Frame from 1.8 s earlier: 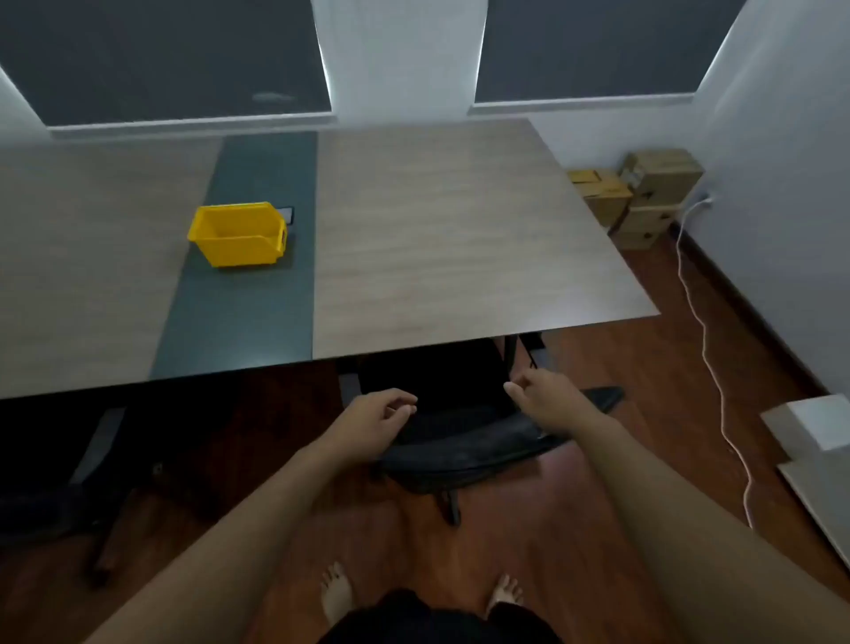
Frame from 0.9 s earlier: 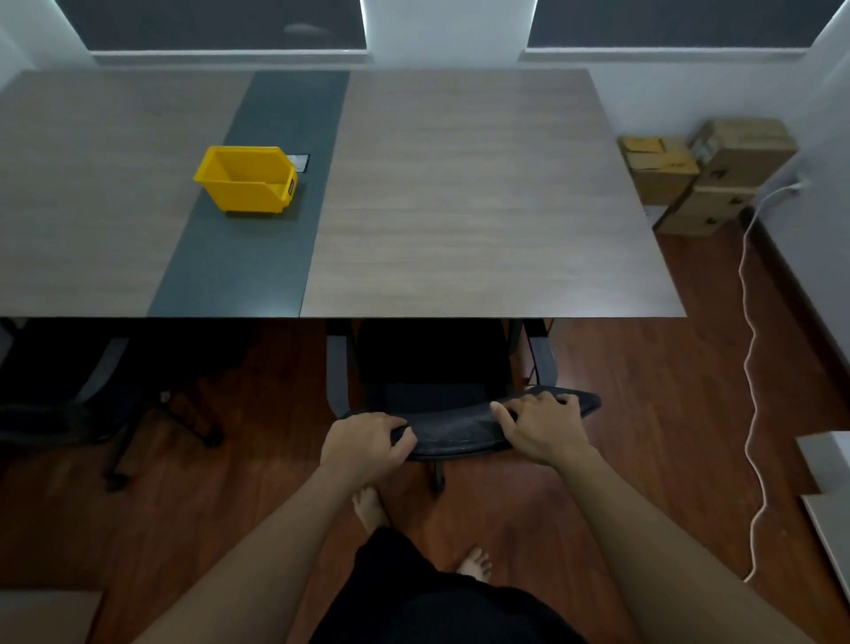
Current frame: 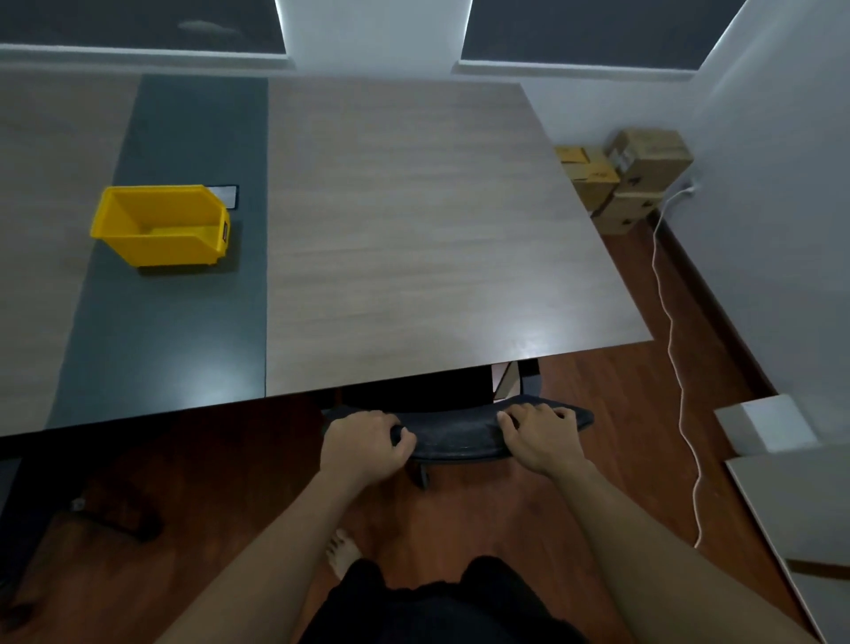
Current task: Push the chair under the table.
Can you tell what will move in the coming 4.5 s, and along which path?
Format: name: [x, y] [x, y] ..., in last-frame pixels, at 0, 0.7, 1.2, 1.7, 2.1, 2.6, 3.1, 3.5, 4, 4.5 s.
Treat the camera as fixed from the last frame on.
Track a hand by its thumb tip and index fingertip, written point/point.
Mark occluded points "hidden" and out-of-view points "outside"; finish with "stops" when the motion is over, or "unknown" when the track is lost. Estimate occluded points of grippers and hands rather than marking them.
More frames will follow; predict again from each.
black mesh office chair: [449, 428] [439, 417] [410, 414] stops
black mesh office chair: [24, 518] [24, 518] [24, 518] [24, 518] [24, 518] [24, 518] [24, 518] [24, 518] outside outside
left hand: [407, 428]/[390, 433] [429, 405]/[417, 406] [378, 410]/[366, 393] [65, 585]/[57, 560] outside outside outside outside outside outside
right hand: [504, 411]/[506, 417] [522, 387]/[529, 399] [469, 392]/[469, 396] [228, 448]/[243, 425] [9, 581]/[38, 534] outside outside outside outside outside

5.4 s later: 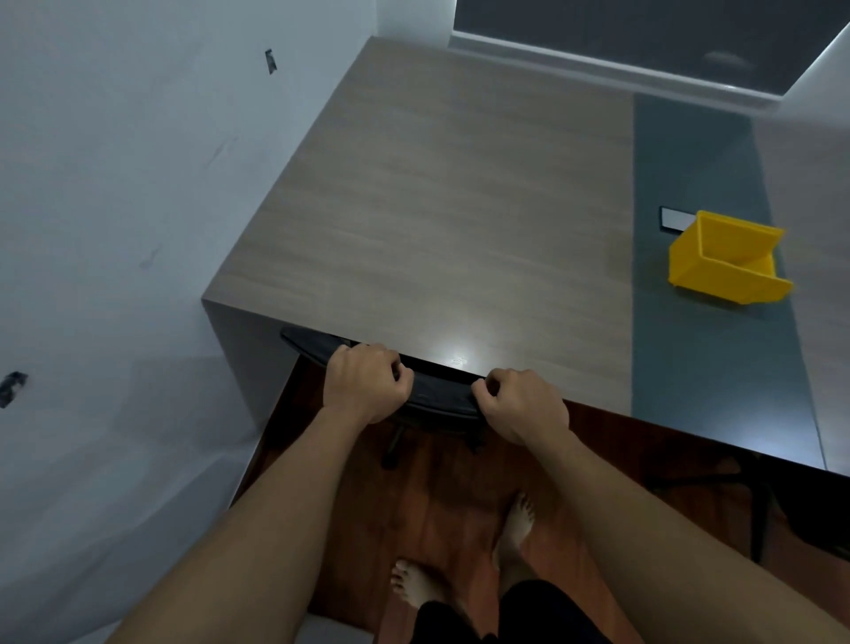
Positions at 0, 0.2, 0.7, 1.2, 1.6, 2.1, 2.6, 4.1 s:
black mesh office chair: [428, 396] [428, 397] [416, 392] [374, 393] stops
large wooden table with gray stripe: [697, 252] [697, 252] [697, 252] [697, 252] [697, 252] [697, 252] [813, 322] [797, 311]
left hand: [402, 366]/[389, 381] [400, 367]/[387, 384] [419, 366]/[416, 354] [618, 390]/[608, 366] [718, 420]/[698, 393] [686, 399]/[666, 366] [668, 395]/[665, 359] [659, 376]/[658, 339]
right hand: [479, 378]/[494, 395] [479, 378]/[494, 397] [485, 389]/[495, 397] [712, 435]/[702, 427] [809, 443]/[801, 424] [740, 417]/[746, 387] [729, 416]/[745, 383] [721, 393]/[737, 361]

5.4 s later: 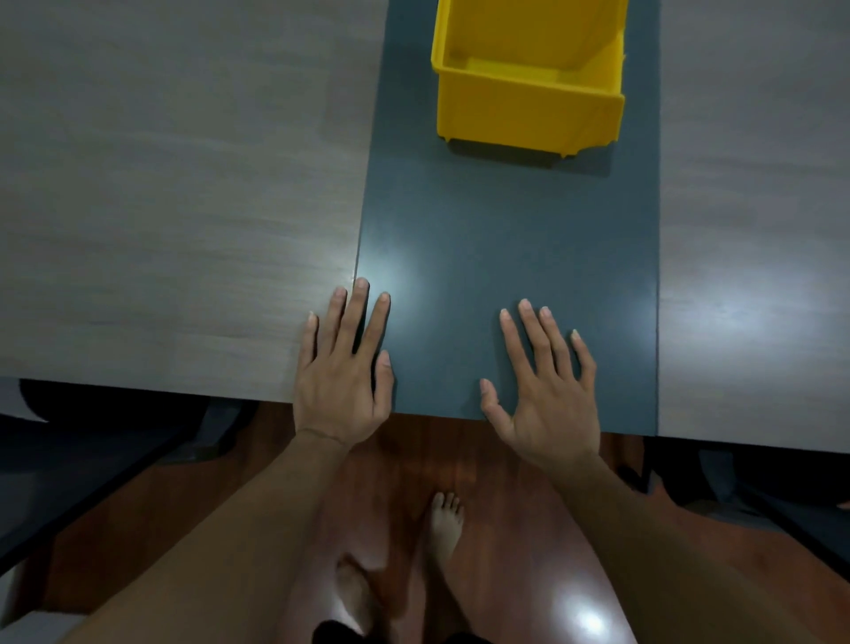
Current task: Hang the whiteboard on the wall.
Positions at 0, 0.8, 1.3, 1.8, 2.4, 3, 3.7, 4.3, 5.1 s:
large wooden table with gray stripe: [511, 173] [73, 5] stops
left hand: [381, 356]/[376, 297] [190, 505]/[196, 417] unknown
right hand: [492, 380]/[518, 316] [492, 510]/[549, 393] outside/[140, 493] unknown

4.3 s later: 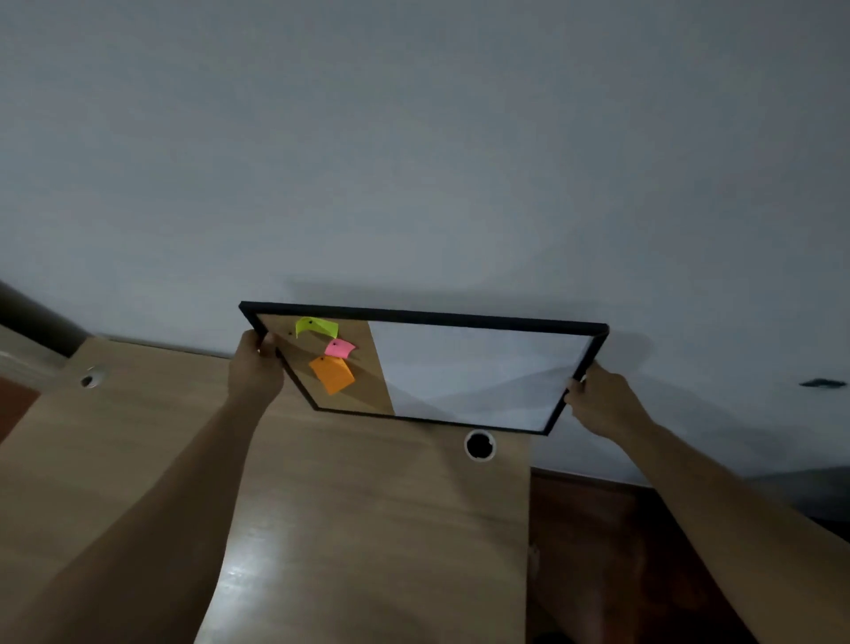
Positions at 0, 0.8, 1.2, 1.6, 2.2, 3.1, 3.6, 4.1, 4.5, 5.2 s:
whiteboard with cork panel and sticky notes: [428, 370] [669, 436] outside outside outside outside outside outside outside outside
left hand: [271, 338]/[273, 348] [425, 411]/[427, 414] [666, 430]/[694, 444] outside outside outside outside outside outside outside
right hand: [572, 384]/[577, 371] outside outside outside outside outside outside outside outside outside

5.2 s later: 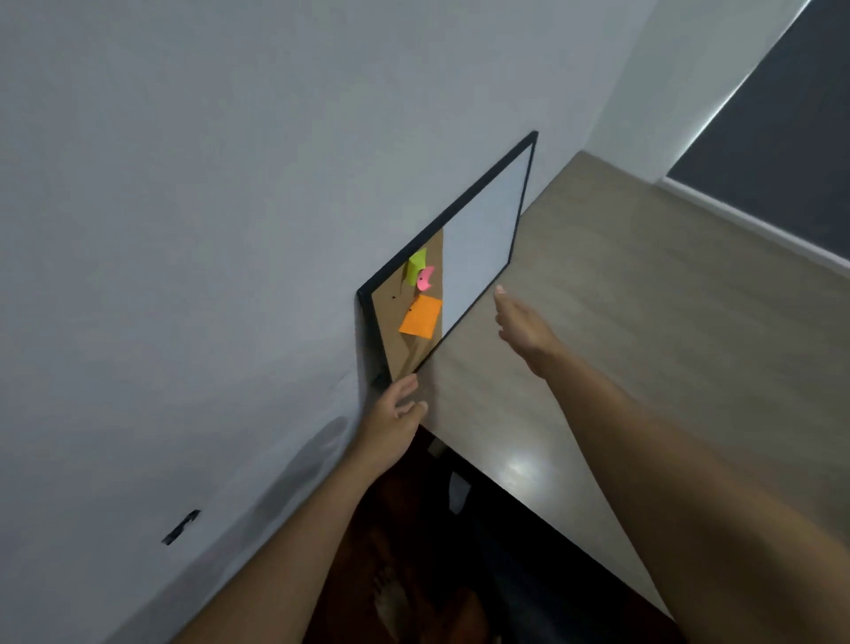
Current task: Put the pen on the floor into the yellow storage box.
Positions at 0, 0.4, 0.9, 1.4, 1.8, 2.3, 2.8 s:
whiteboard with cork panel and sticky notes: [452, 266] [430, 260] [430, 260] [430, 260] hidden hidden hidden
left hand: [423, 404]/[416, 377] [533, 444]/[533, 418] outside/[763, 619] outside outside unknown
right hand: [496, 287]/[497, 296] [658, 384]/[642, 390] outside outside outside unknown

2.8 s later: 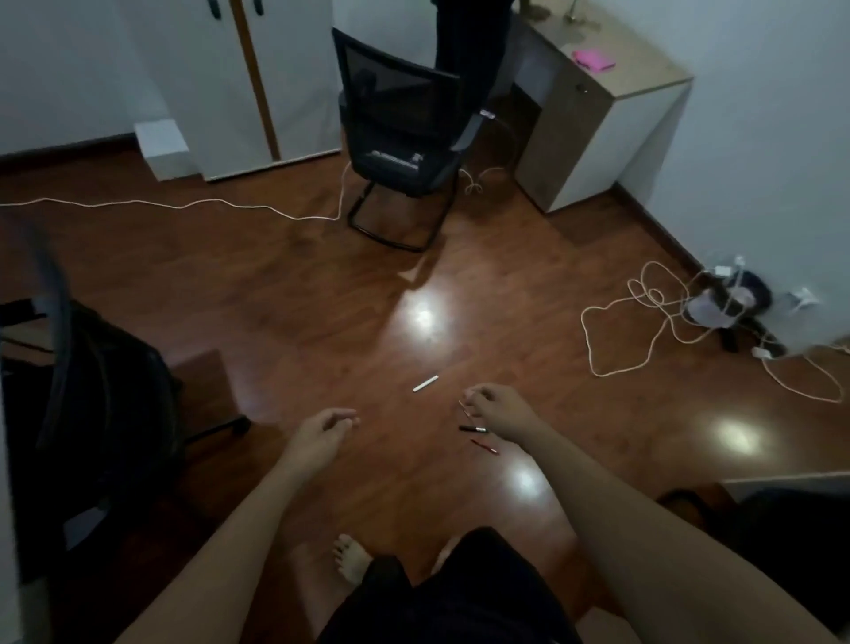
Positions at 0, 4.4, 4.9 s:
black and silver marker pen: [473, 429] [400, 447] outside
red pen: [485, 446] [435, 397] [291, 550]
left hand: [347, 419]/[357, 415] [422, 462]/[412, 464] outside
right hand: [467, 396]/[468, 413] [449, 396]/[440, 392] [310, 533]/[301, 534]

